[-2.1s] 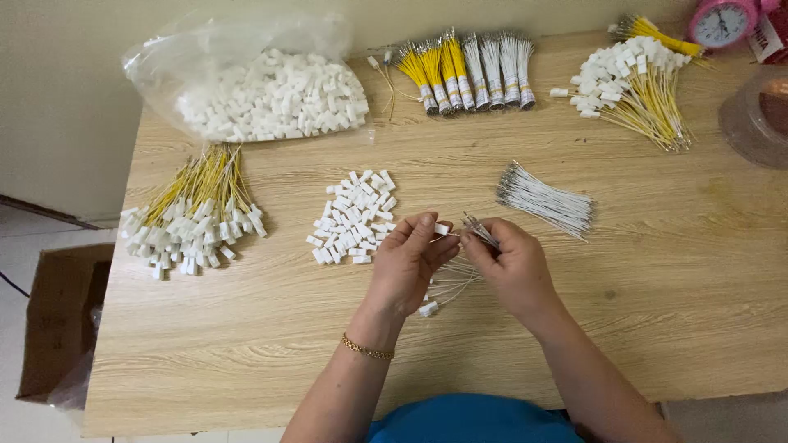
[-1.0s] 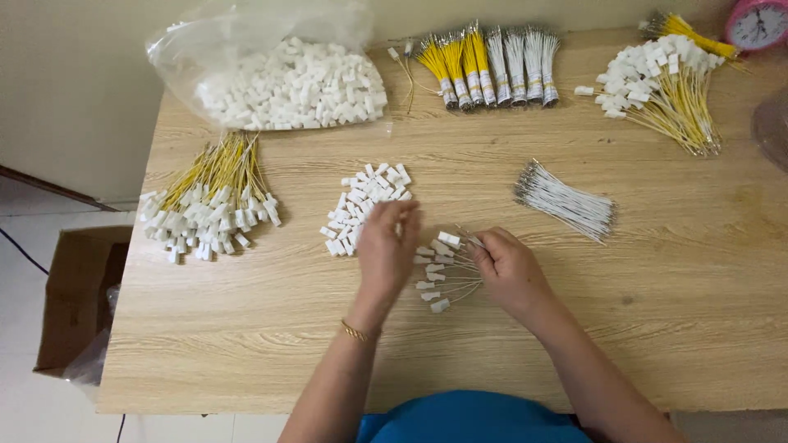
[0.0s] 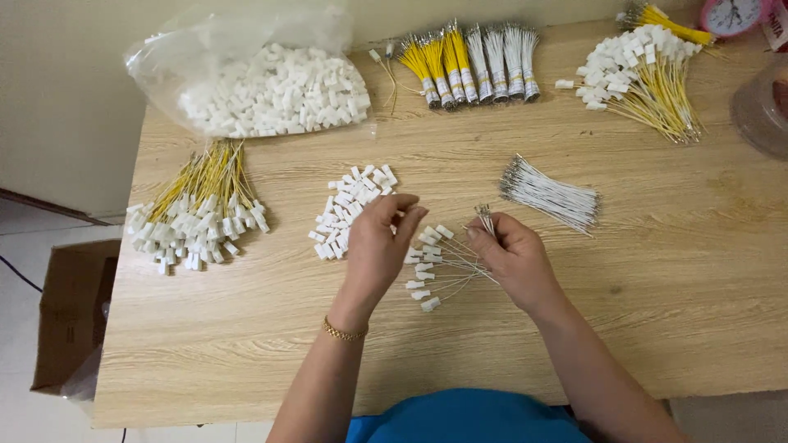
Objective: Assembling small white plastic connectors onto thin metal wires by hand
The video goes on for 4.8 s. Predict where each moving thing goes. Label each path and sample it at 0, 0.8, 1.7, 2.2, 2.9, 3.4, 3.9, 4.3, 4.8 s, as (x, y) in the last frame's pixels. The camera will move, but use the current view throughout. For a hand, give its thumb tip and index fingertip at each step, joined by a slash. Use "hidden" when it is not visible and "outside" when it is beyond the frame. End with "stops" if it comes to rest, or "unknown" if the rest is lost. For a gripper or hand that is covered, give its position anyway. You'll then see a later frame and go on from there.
small bunch of thin white wires: (488, 224) (487, 230) (476, 237) (470, 242) (502, 224) (489, 234) stops
white plastic connector: hidden (444, 226) (452, 234) (434, 246) hidden hidden hidden hidden hidden
white plastic connector: hidden (435, 211) (435, 211) (435, 211) (430, 216) (427, 219) (441, 227) (441, 227) (446, 234)
left hand: (425, 212)/(417, 200) (432, 218)/(434, 217) (445, 227)/(441, 231) (449, 248)/(434, 240) (441, 215)/(433, 208) (429, 222)/(429, 207) (431, 224)/(434, 214) (433, 230)/(433, 213) (442, 238)/(441, 218)
right hand: (472, 229)/(473, 231) (469, 232)/(467, 243) (466, 235)/(467, 242) (463, 240)/(456, 250) (489, 224)/(484, 225) (464, 235)/(465, 235) (461, 241)/(463, 240) (471, 241)/(471, 244) (462, 242)/(467, 245)

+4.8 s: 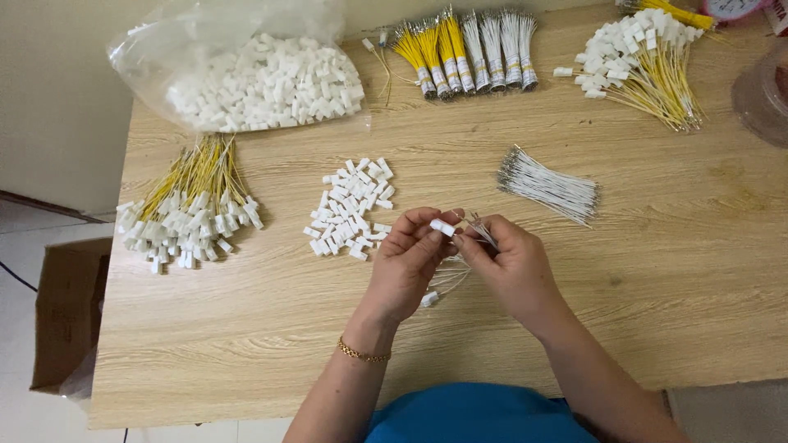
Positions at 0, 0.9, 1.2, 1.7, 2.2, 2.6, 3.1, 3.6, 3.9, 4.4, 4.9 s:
small bunch of thin white wires: (484, 233) (463, 244) (459, 236) (490, 222) (486, 230) (480, 236) (480, 238) (483, 244) (480, 246) (478, 248) (481, 235)
white plastic connector: (442, 228) (446, 241) (427, 245) (427, 245) (427, 245) (427, 245) (427, 245) hidden hidden hidden hidden
left hand: (438, 231)/(437, 211) (438, 237)/(437, 228) (367, 218)/(374, 213) (384, 232)/(383, 228) (372, 228)/(373, 215) (379, 236)/(382, 224) (386, 223)/(388, 214) (436, 251)/(430, 232) (438, 253)/(434, 235) stops
right hand: (459, 236)/(464, 239) (465, 250)/(461, 244) (457, 237)/(454, 243) (484, 222)/(481, 218) (464, 234)/(463, 229) (456, 241)/(457, 233) (459, 243)/(457, 246) (460, 248)/(459, 251) (457, 247)/(455, 252) (456, 251)/(459, 257) (466, 240)/(463, 247)

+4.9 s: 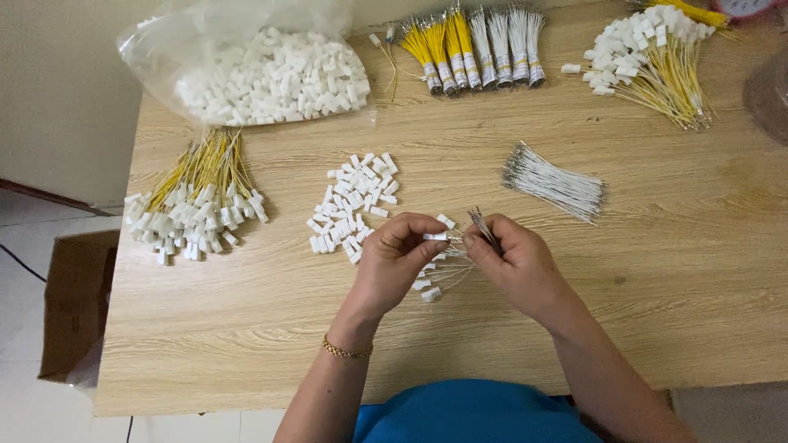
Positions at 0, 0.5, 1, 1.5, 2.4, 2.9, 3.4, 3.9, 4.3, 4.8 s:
small bunch of thin white wires: (485, 230) (483, 241) (471, 240) (461, 230) (479, 236) (471, 243) (479, 242) (482, 241) (476, 252) (476, 248)
white plastic connector: (391, 252) (391, 252) (391, 252) (391, 252) (377, 234) (434, 237) (436, 235) (437, 241) stops
left hand: (443, 244)/(441, 228) (449, 246)/(447, 232) (453, 251)/(451, 234) (361, 246)/(364, 230) (380, 240)/(380, 224) (436, 236)/(441, 232) (435, 240)/(436, 226) (428, 243)/(436, 232) stops
right hand: (470, 234)/(467, 241) (467, 244)/(472, 240) (465, 244)/(463, 241) (464, 233)/(458, 231) (460, 235)/(455, 238) (457, 241)/(453, 249) (456, 245)/(456, 239) (459, 247)/(464, 242) (455, 251)/(455, 243) (462, 250)/(462, 245)

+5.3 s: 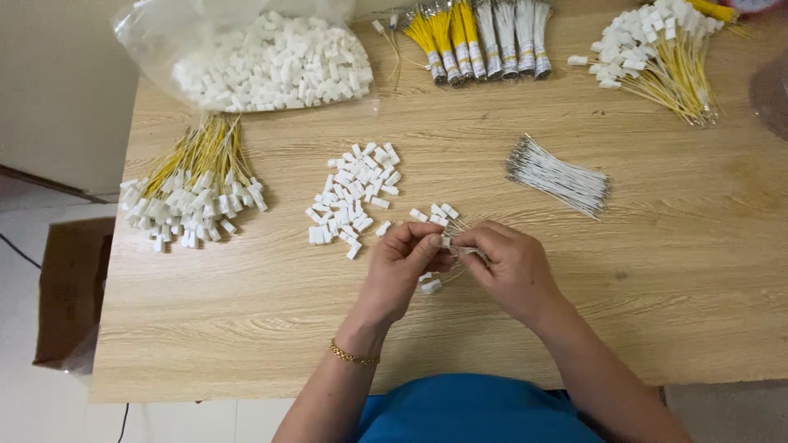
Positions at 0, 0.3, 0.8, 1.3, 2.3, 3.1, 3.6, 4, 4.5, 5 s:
small bunch of thin white wires: (472, 250) (462, 234) (487, 226) (482, 234) (493, 235) (489, 238) (484, 239) (474, 244) (478, 226) (493, 238)
white plastic connector: (383, 228) (391, 227) (405, 226) (419, 225) (442, 233) (447, 238) (455, 243) (443, 246) hidden hidden
left hand: (435, 237)/(439, 230) (388, 229)/(384, 213) (393, 235)/(389, 224) (422, 235)/(428, 218) (441, 238)/(444, 216) (441, 240)/(441, 229) (451, 245)/(452, 235) (443, 248)/(442, 239) (366, 255)/(361, 252) (357, 257)/(347, 251)
right hand: (461, 253)/(456, 245) (463, 231)/(455, 231) (481, 221)/(468, 208) (465, 230)/(461, 237) (466, 237)/(467, 235) (466, 242)/(464, 242) (467, 241)/(469, 246) (459, 246)/(460, 252) (465, 225)/(467, 238) (476, 233)/(473, 236)

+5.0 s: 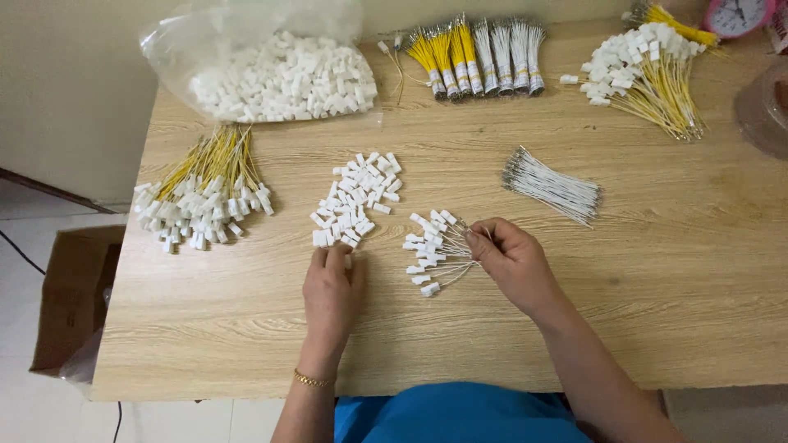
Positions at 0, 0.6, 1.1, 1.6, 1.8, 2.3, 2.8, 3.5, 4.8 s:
small bunch of thin white wires: (488, 236) (477, 245) (471, 252) (470, 250) (481, 253) (478, 253) (476, 253) (471, 257) (484, 230)
white plastic connector: (347, 260) (387, 259) (434, 258) (429, 247) (425, 247) (430, 246) (434, 249) (437, 256) hidden
left hand: (358, 257)/(348, 251) (406, 256)/(405, 245) (436, 253)/(437, 250) (423, 247)/(428, 234) (433, 252)/(426, 231) (437, 257)/(429, 233) (440, 259)/(433, 238) (446, 264)/(437, 238) (385, 213)/(390, 212)
right hand: (471, 232)/(469, 235) (462, 244)/(457, 251) (459, 251)/(453, 252) (450, 243)/(446, 243) (456, 255)/(457, 247) (453, 258)/(458, 254) (460, 257)/(461, 254) (454, 263)/(458, 261) (480, 235)/(475, 221)

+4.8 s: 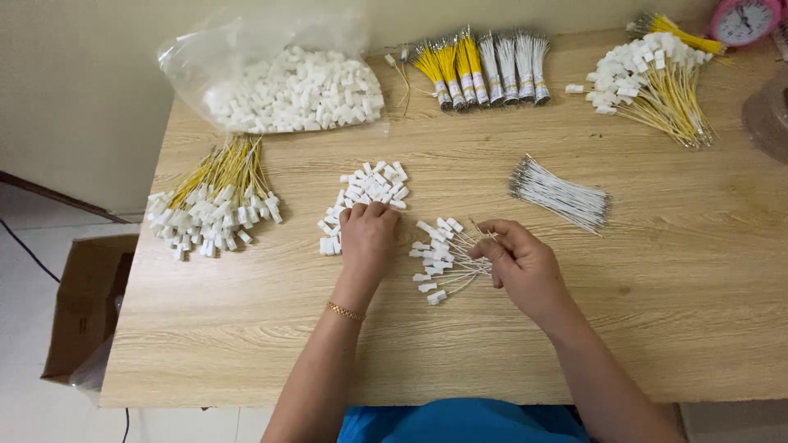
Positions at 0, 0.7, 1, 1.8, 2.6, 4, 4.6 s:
left hand: (391, 222)/(396, 221) (443, 246)/(446, 231) (440, 249)/(446, 234) (433, 242)/(450, 242) (431, 234)/(447, 238) (400, 210)/(402, 204) (422, 232)/(428, 215)
right hand: (486, 243)/(481, 229) (472, 250)/(470, 248) (476, 247)/(472, 253) (471, 252)/(471, 259) (475, 248)/(470, 254) (468, 244)/(460, 239) (472, 245)/(467, 240)

